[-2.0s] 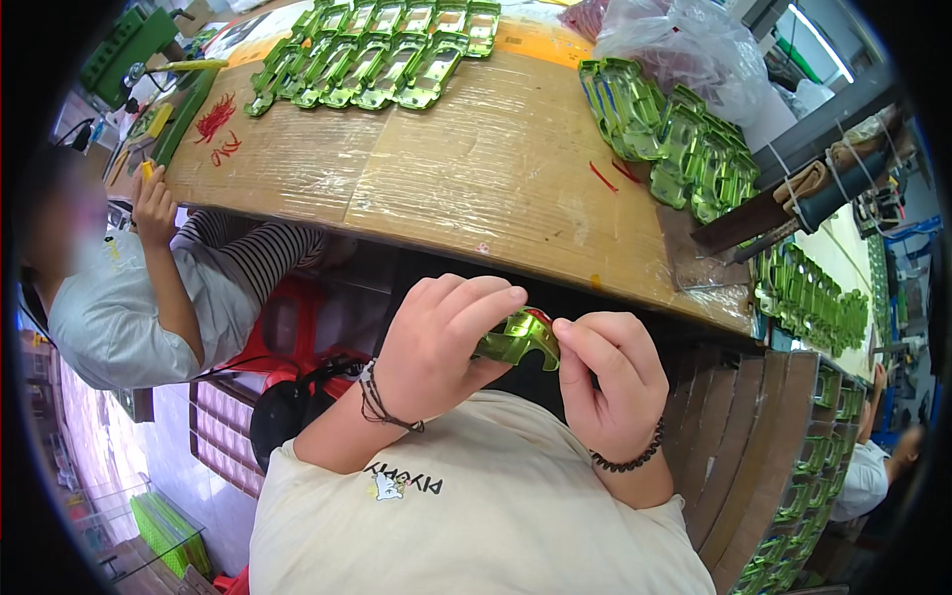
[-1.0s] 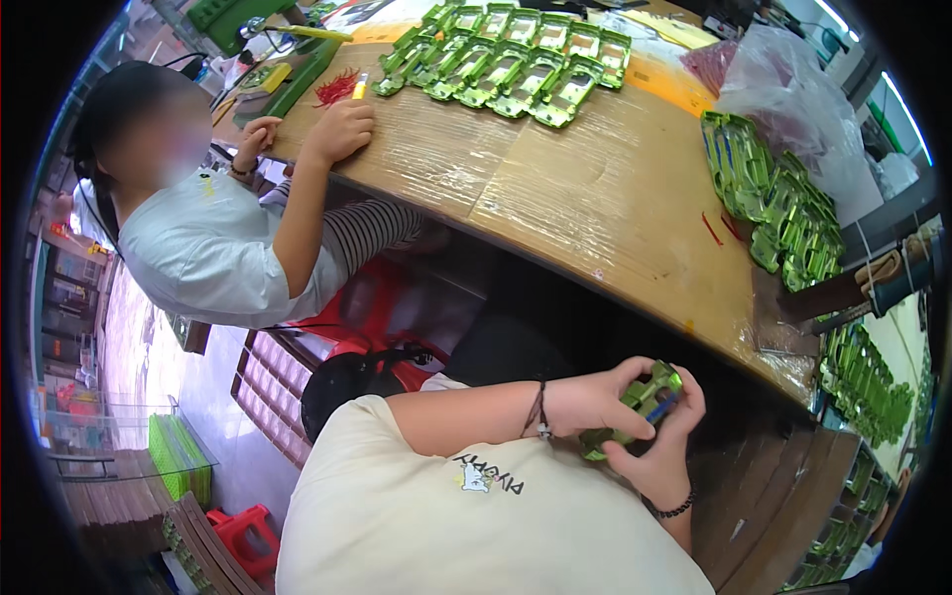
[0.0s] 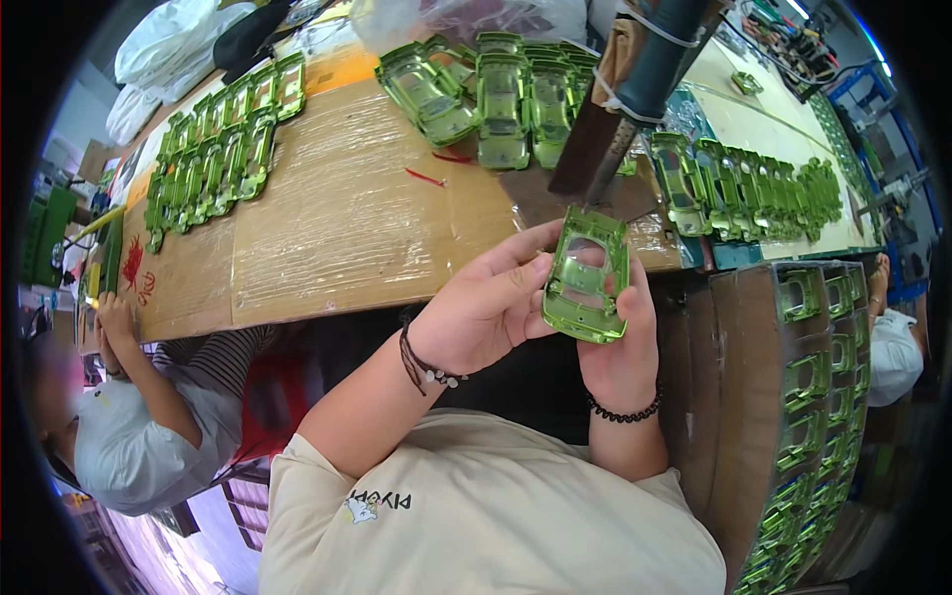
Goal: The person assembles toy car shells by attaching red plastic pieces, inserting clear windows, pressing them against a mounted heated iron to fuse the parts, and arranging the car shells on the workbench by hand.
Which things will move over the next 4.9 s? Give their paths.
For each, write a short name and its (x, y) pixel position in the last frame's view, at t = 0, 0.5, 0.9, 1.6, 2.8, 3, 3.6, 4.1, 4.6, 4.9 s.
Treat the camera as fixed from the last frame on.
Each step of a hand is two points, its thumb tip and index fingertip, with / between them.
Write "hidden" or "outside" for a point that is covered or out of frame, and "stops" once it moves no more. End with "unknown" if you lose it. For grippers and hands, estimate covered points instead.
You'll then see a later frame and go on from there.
green toy car shell: (588, 275) (603, 274) (589, 260) (582, 260) (671, 259) (678, 212) (695, 192) (689, 177) (676, 185) (684, 187)
left hand: (545, 255)/(571, 230) (547, 245)/(579, 222) (532, 236)/(570, 222) (520, 237)/(542, 211) (425, 357)/(450, 314) (303, 305)/(308, 275) (201, 272)/(203, 257) (228, 267)/(229, 257) (231, 258)/(231, 251) (235, 257)/(233, 251)
right hand: (633, 289)/(599, 237) (654, 290)/(609, 232) (631, 269)/(590, 230) (634, 264)/(569, 218) (679, 278)/(679, 229) (670, 226)/(688, 194) (673, 209)/(686, 196) (697, 196)/(718, 189) (701, 168)/(722, 169) (701, 177)/(723, 169)

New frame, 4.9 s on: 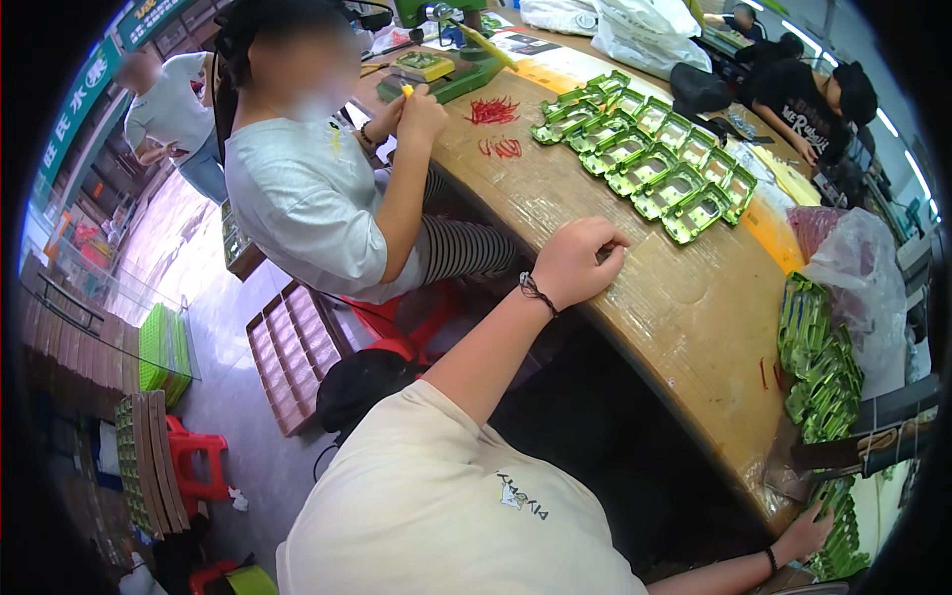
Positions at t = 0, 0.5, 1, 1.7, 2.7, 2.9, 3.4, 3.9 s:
green toy car shell: (696, 213) (696, 213) (696, 213) (696, 213) (722, 343) (716, 340) (671, 380) (628, 410)
green toy car shell: (668, 193) (668, 193) (668, 193) (668, 193) (697, 317) (690, 324) stops
green toy car shell: (640, 173) (640, 173) (640, 173) (640, 173) (671, 282) stops
green toy car shell: (614, 153) (614, 153) (614, 153) hidden (637, 250) stops
green toy car shell: (593, 135) (593, 135) (599, 133) hidden (611, 218) (615, 217) (611, 226) (611, 226)
green toy car shell: (562, 125) (562, 125) (567, 121) hidden (572, 200) stops
left hand: (621, 253)/(620, 247) (610, 199)/(574, 140) (616, 176)/(588, 144) unknown
right hand: (822, 504)/(834, 510) (833, 516)/(843, 516) (823, 544)/(846, 527) (622, 275)/(646, 228) (616, 382)/(638, 334) (668, 384)/(698, 360) (639, 447)/(660, 436) (749, 386)/(757, 379)

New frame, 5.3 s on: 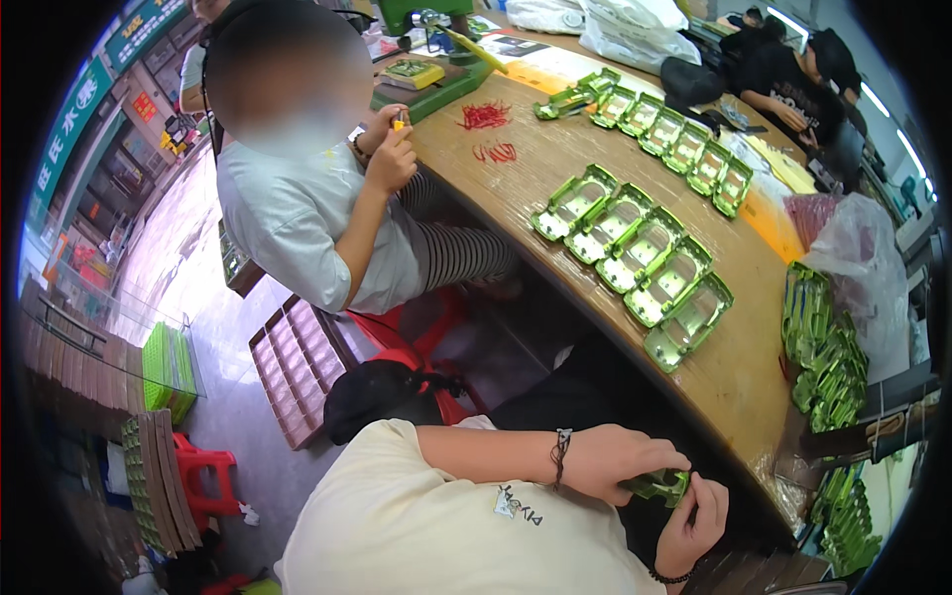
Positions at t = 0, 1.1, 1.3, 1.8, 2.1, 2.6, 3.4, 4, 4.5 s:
green toy car shell: (657, 485) (681, 454) (687, 457) (691, 484) (695, 482) (699, 481) (779, 505) (801, 506) (797, 494)
thin red plastic piece: hidden (697, 445) (702, 451) (713, 471) (719, 471) hidden hidden hidden hidden
left hand: (626, 496)/(684, 468) (634, 458)/(690, 433) (639, 463)/(690, 435) (637, 507)/(695, 467) (634, 509)/(702, 459) (634, 516)/(700, 466) (771, 485)/(787, 473) (803, 489)/(806, 465) (797, 484)/(792, 448)
right hand: (696, 491)/(698, 479) (695, 473)/(709, 453) (701, 476)/(713, 456) (700, 490)/(722, 483) (707, 489)/(727, 485) (703, 501)/(712, 494) (787, 528)/(782, 480) (825, 526)/(808, 478) (817, 510)/(800, 460)

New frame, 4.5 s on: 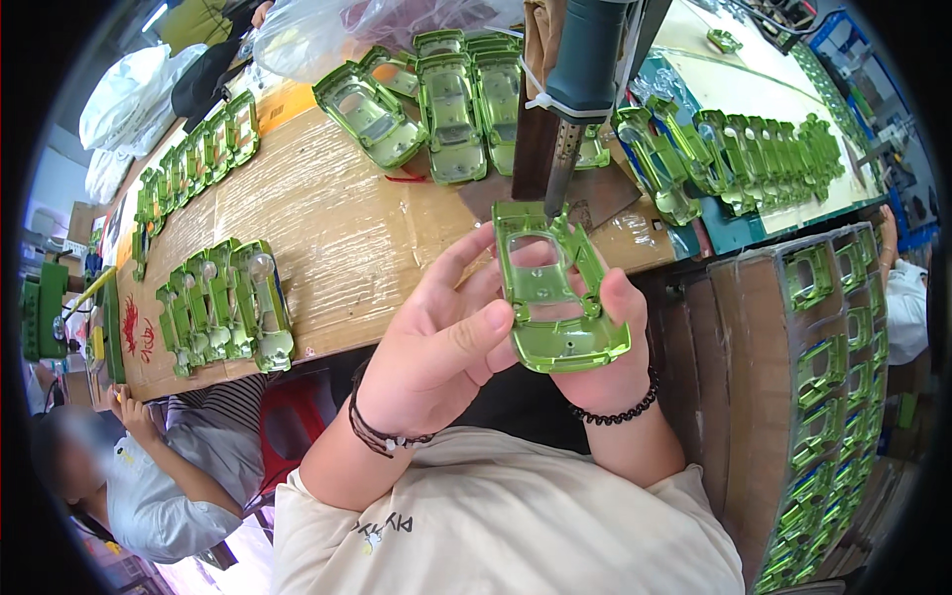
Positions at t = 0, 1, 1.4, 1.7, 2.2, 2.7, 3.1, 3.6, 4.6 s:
green toy car shell: (654, 167) (654, 167) (654, 167) (654, 167) (654, 167) (654, 167) (654, 167) (693, 138) (681, 141)
green toy car shell: (555, 289) (597, 354) (641, 256) (615, 157) (640, 155) (643, 148) (655, 146) (636, 158) (637, 156)
left hand: (503, 308)/(503, 234) (557, 407)/(566, 327) (404, 401)/(416, 370) (326, 401)/(330, 375) (305, 392)/(314, 384) (309, 376)/(311, 354) unknown
right hand: (620, 270)/(534, 229) (614, 365)/(619, 289) (662, 264)/(703, 208) (637, 186)/(649, 145) (661, 171)/(679, 166) (658, 165)/(673, 164) (670, 155)/(682, 169) (657, 169)/(669, 176) (652, 173)/(670, 180)

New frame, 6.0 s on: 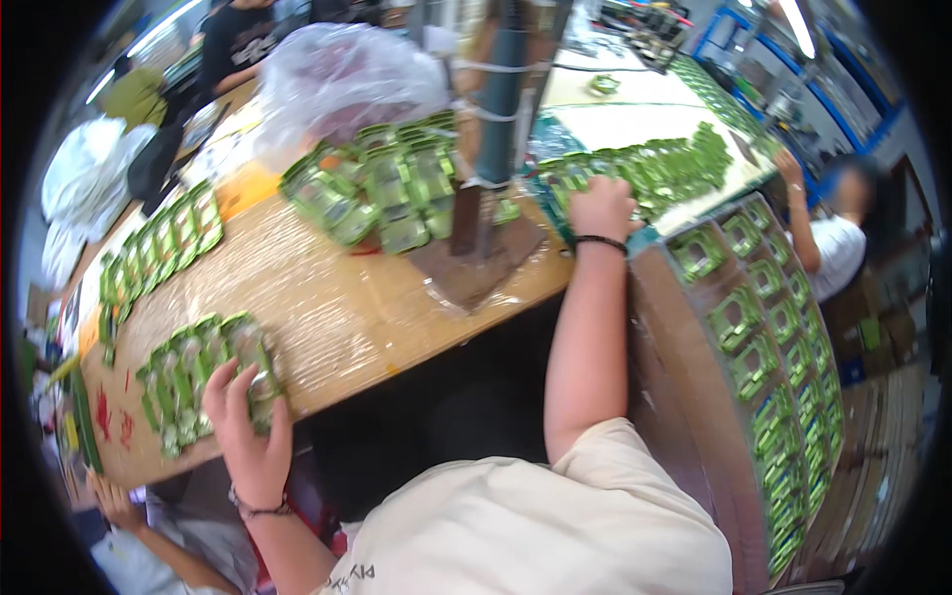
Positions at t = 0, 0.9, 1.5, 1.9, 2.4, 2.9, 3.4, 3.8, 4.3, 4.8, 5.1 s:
green toy car shell: (562, 186) (564, 212) stops
green toy car shell: (256, 364) (292, 455) (356, 487) (366, 448) (358, 445) (375, 452) (381, 454) (395, 460) (395, 469) (465, 407) (502, 330)
thin red plastic piece: hidden hidden (354, 282) (351, 291) (346, 417) (360, 428) (378, 431) (390, 446) (401, 445) hidden hidden
left hand: (268, 408)/(250, 376) (293, 497)/(304, 454) (352, 523)/(354, 420) (411, 481)/(343, 409) (390, 463)/(341, 413) (394, 476)/(356, 439) (398, 479)/(363, 439) (400, 481)/(382, 442) (413, 485)/(386, 442) (477, 398)/(464, 365) (454, 325)/(480, 299)
right hand: (583, 196)/(591, 190) (359, 297)/(365, 274) (367, 290)/(364, 286) (363, 287)/(361, 283) (364, 409)/(344, 406) (390, 426)/(354, 421) (399, 431)/(370, 423) (420, 445)/(386, 440) (421, 448)/(391, 442) (476, 443)/(480, 339) (540, 329)/(500, 284)

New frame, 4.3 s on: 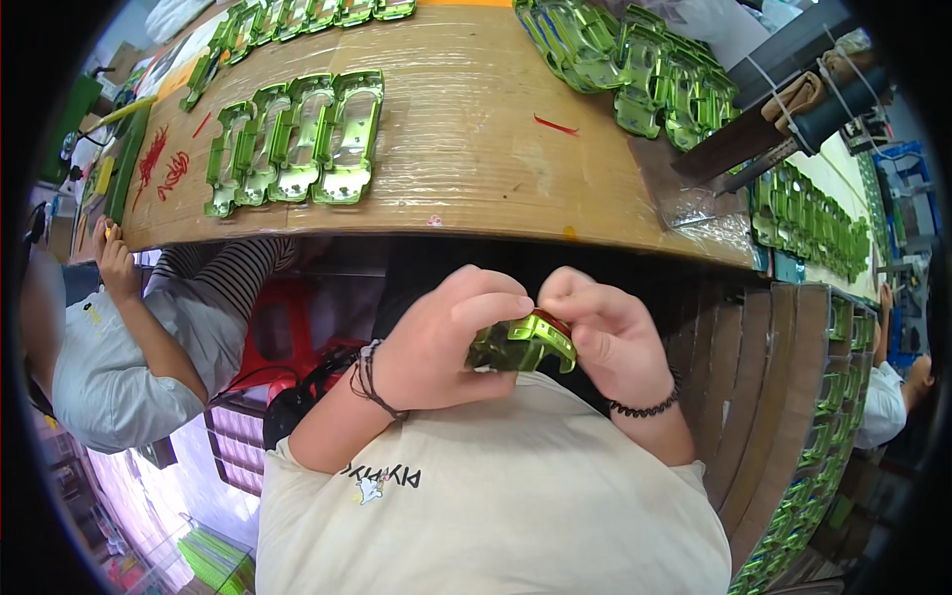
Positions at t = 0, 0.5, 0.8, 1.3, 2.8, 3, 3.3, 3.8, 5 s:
green toy car shell: (521, 344) (608, 317) (692, 266) (722, 264) (567, 246) (490, 101) (491, 53) stops
green toy car shell: (350, 137) (350, 137) (350, 137) (350, 137) (350, 137) (350, 137) (350, 137) (359, 119) (518, 349)
thin red plastic piece: (556, 125) (556, 125) (556, 125) (556, 125) (556, 125) (556, 125) (534, 110) (562, 123) (536, 305)
left hand: (507, 369)/(530, 307) (636, 316)/(619, 274) (671, 231)/(685, 224) (703, 226)/(693, 201) (534, 225)/(560, 179) (467, 109)/(467, 59) (491, 62)/(462, 37) (396, 156)/(367, 104) (522, 361)/(524, 305)
right hand: (572, 335)/(542, 310) (609, 360)/(652, 260) (738, 290)/(697, 224) (782, 285)/(720, 211) (600, 289)/(627, 206) (565, 185)/(561, 151) (546, 148)/(548, 128) (558, 175)/(557, 132) (552, 320)/(550, 294)

